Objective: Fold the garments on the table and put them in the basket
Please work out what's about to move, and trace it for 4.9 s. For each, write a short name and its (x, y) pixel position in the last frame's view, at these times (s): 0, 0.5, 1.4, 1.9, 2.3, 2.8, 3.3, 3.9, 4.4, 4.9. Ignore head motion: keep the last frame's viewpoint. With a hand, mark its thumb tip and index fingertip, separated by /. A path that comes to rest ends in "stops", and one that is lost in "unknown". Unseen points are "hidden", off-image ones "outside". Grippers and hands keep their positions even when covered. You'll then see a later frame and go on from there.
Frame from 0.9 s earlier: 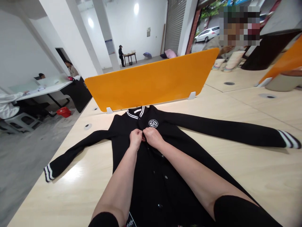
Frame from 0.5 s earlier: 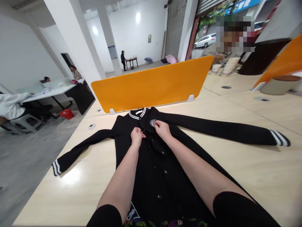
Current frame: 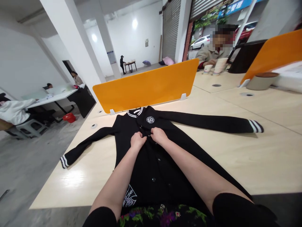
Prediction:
left hand: (145, 134)/(142, 137) (146, 138)/(143, 143) (147, 142)/(145, 143) (146, 142)/(145, 143) (146, 144)/(145, 144) (145, 143)/(145, 143) (144, 144)/(145, 144) (145, 143)/(144, 146) unknown
right hand: (152, 135)/(150, 135) (153, 134)/(152, 136) (151, 141)/(150, 140) (150, 140)/(148, 143) (149, 141)/(147, 144) (149, 141)/(148, 142) (149, 142)/(146, 144) (146, 141)/(148, 141) (148, 131)/(149, 132) (161, 151)/(157, 148)

